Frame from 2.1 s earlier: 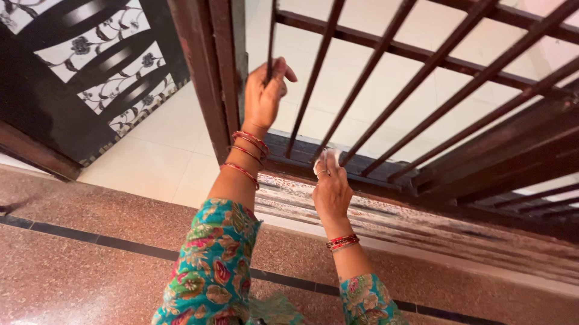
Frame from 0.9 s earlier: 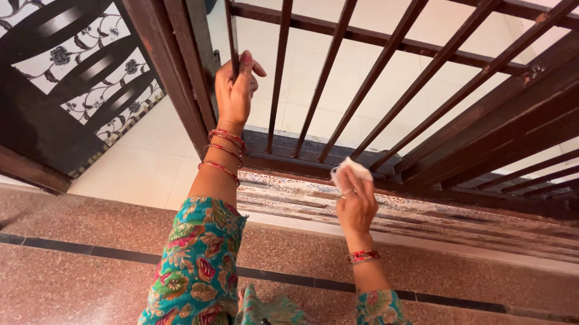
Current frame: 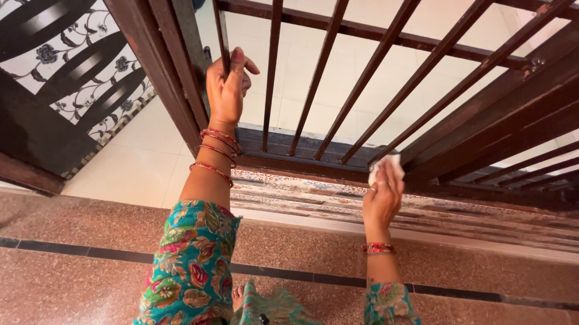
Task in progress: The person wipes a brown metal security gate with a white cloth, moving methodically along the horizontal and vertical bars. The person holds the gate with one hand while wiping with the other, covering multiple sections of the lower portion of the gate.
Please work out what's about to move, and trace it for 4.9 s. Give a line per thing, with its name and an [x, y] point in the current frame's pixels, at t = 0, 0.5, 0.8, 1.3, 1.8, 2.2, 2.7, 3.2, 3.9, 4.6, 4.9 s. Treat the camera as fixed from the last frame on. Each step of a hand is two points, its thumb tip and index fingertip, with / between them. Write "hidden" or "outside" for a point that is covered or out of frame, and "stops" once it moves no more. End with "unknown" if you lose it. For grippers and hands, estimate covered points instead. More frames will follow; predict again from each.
white cloth: [386, 168] [364, 175] [310, 161] [269, 139] [370, 173] [412, 160] [419, 152] [432, 132] [379, 155] [383, 118] [352, 149]
right hand: [379, 185]/[381, 164] [356, 178]/[363, 166] [273, 168]/[281, 147] [258, 160]/[256, 142] [362, 185]/[360, 168] [428, 158]/[443, 143] [421, 152]/[437, 147] [433, 140]/[444, 130] [372, 164]/[372, 156] [378, 126]/[381, 113] [346, 155]/[347, 149]

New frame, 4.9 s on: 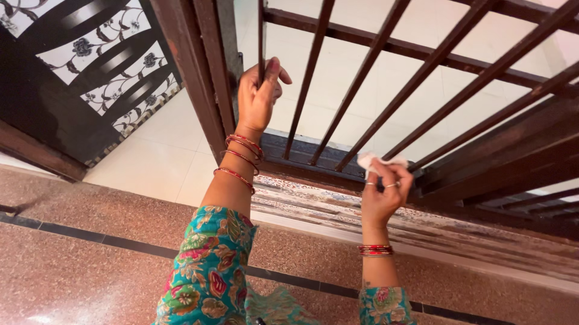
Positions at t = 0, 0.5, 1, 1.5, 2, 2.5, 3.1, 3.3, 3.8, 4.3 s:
white cloth: [378, 163] [384, 142] [361, 140] [333, 172] [340, 108] [312, 156] [295, 98] [299, 117] [294, 171] [287, 146]
left hand: [275, 60]/[286, 84] [275, 58]/[285, 83] [277, 60]/[288, 85] [277, 59]/[287, 84] [282, 63]/[291, 86] [283, 65]/[292, 88] [288, 67]/[295, 85] [291, 67]/[298, 90] [291, 69]/[298, 90] [295, 71]/[302, 92]
right hand: [371, 168]/[373, 163] [393, 146]/[392, 138] [358, 148]/[357, 138] [335, 180]/[331, 171] [343, 120]/[340, 103] [317, 165]/[312, 156] [310, 115]/[299, 90] [309, 135]/[299, 115] [291, 180]/[282, 174] [275, 173]/[273, 159]

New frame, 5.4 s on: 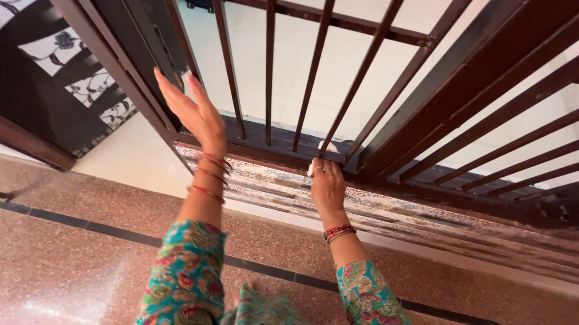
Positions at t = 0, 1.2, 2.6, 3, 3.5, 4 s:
white cloth: [322, 155] [567, 143] [489, 148] [432, 170] [547, 126] [460, 164]
left hand: [190, 79]/[158, 72] [516, 187]/[500, 132] [454, 94]/[441, 97] [439, 88]/[428, 94] [407, 75]/[390, 97] [399, 78]/[387, 97]
right hand: [317, 166]/[317, 158] [557, 150]/outside [474, 155]/[483, 143] [426, 180]/[429, 168] [526, 146]/[538, 130] [448, 170]/[456, 161]

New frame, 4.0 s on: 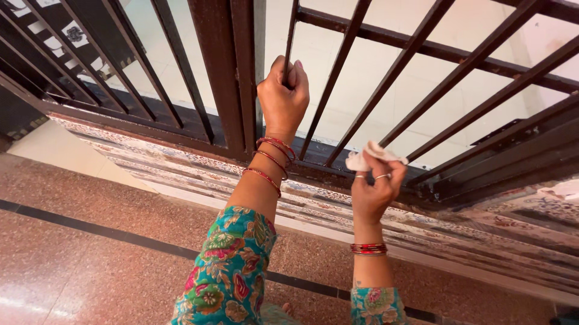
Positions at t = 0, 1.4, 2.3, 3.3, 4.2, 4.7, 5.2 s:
white cloth: [371, 156] [375, 174] [406, 174] [427, 178] [295, 145] [307, 155] [383, 190]
left hand: [299, 62]/[288, 82] [289, 54]/[291, 76] [286, 52]/[287, 69] [277, 48]/[275, 77] [296, 62]/[299, 79] [291, 61]/[295, 78] [273, 52]/[276, 75]
right hand: [362, 162]/[366, 154] [371, 184]/[372, 172] [399, 179]/[403, 171] [416, 181]/[425, 176] [288, 167]/[293, 143] [299, 168]/[303, 147] [382, 196]/[386, 184]

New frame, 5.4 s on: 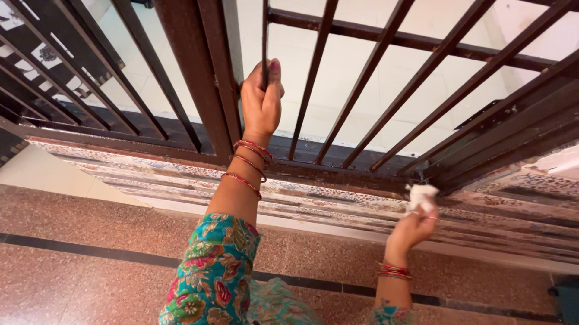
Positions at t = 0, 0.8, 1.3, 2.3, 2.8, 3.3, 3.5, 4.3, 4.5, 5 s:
white cloth: [422, 197] [455, 159] [434, 160] [417, 180] [452, 107] [393, 157] [395, 179] [386, 144] [376, 156] [396, 127]
left hand: [275, 60]/[277, 85] [284, 62]/[284, 85] [286, 61]/[280, 88] [288, 67]/[286, 94] [295, 68]/[292, 94] [301, 70]/[297, 97] [303, 70]/[299, 96] [315, 72]/[311, 94] [319, 72]/[315, 96] [348, 80]/[348, 90]
right hand: [421, 199]/[427, 191] [452, 161]/[470, 156] [420, 160]/[444, 148] [408, 180]/[424, 171] [449, 112]/[474, 98] [395, 164]/[407, 154] [387, 182]/[397, 172] [389, 137]/[404, 129] [377, 154]/[388, 145] [394, 130]/[411, 116]

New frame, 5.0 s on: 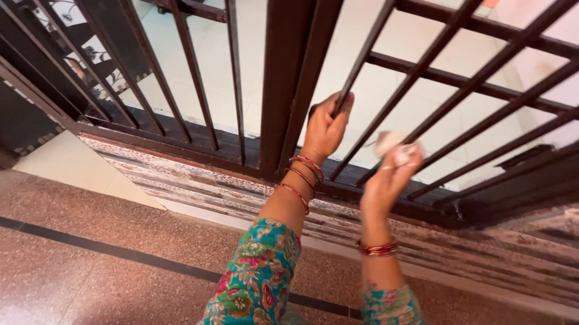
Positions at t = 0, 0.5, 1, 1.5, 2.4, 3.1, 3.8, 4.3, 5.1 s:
white cloth: [396, 148] [391, 162] [344, 181] [353, 137] hidden [337, 184] [305, 157] [374, 198] [472, 166]
left hand: [352, 97]/[352, 107] [363, 100]/[359, 112] [349, 96]/[342, 115] [343, 91]/[341, 101] [375, 104]/[369, 118] [368, 104]/[360, 120] [322, 87]/[320, 101] [279, 74]/[279, 99] [269, 73]/[264, 98]
right hand: [394, 150]/[412, 139] [391, 157]/[402, 149] [342, 185]/[350, 170] [349, 131]/[358, 122] [326, 165]/[328, 151] [324, 197]/[325, 184] [291, 181]/[296, 166] [370, 199]/[375, 191] [468, 167]/[491, 164]

